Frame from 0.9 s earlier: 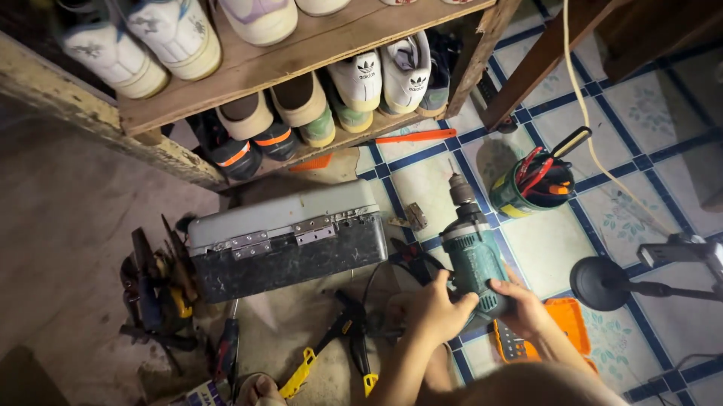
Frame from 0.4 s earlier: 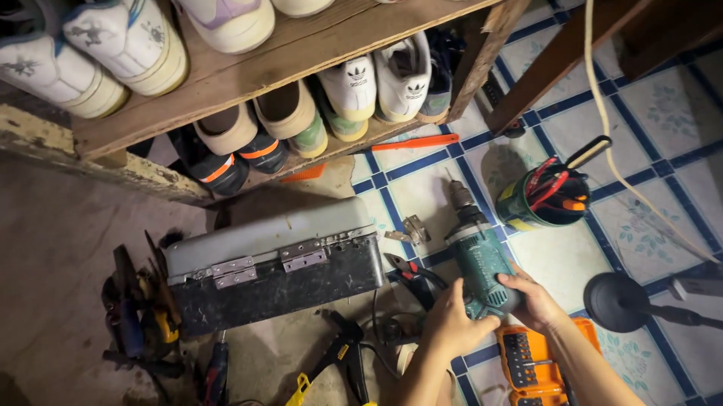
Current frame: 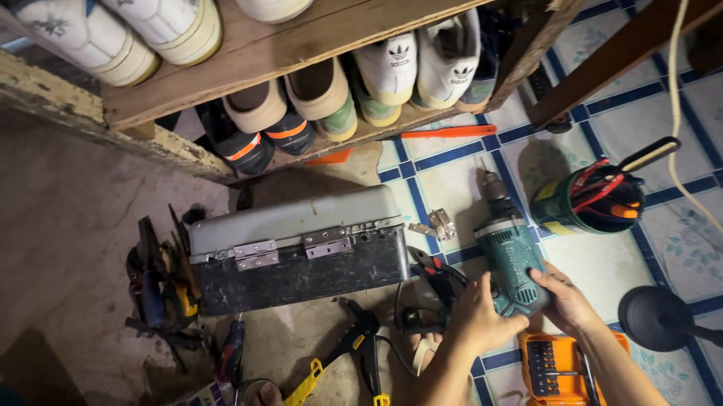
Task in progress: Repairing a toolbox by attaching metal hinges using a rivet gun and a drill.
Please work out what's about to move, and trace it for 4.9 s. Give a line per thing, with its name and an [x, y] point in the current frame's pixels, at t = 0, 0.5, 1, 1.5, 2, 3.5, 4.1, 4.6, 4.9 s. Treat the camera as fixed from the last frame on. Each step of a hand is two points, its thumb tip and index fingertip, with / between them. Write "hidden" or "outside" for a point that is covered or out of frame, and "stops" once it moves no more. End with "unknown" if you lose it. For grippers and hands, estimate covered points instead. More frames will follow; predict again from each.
grey and black toolbox: [299, 250] [299, 250] [300, 243] [306, 237] [302, 238] [293, 238] [292, 238] [285, 243] [283, 238]
left hand: [524, 322]/[484, 270] [495, 315]/[478, 287] [262, 246]/[245, 228] [309, 229]/[299, 207] [313, 234]/[299, 208] [296, 227]/[248, 201] [303, 232]/[250, 200] [226, 255]/[170, 254] [240, 239]/[186, 226]
right hand: [535, 271]/[521, 258] [534, 274]/[535, 267] [359, 263]/[382, 221] [350, 234]/[354, 210] [345, 230]/[353, 213] [345, 223]/[351, 216] [345, 218]/[356, 217] [360, 197]/[393, 158] [348, 228]/[392, 196]

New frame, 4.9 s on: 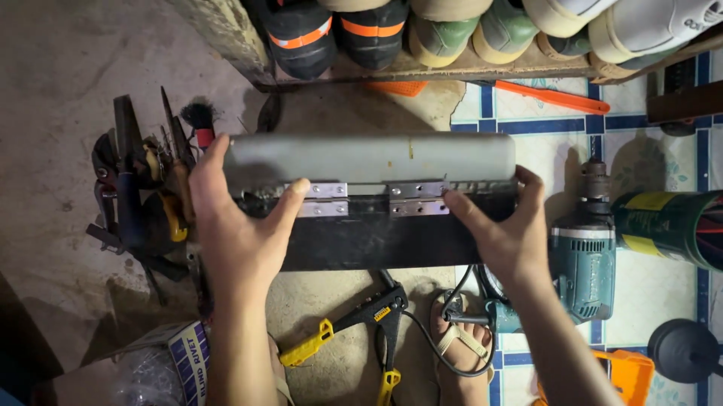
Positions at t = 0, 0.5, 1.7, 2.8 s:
left hand: [305, 185]/[218, 142] [396, 212]/[316, 163] [400, 275]/[388, 263] [344, 283]/[345, 279]
right hand: [446, 202]/[508, 172] [446, 210]/[510, 176] [471, 301]/[502, 280] [347, 302]/[339, 267]

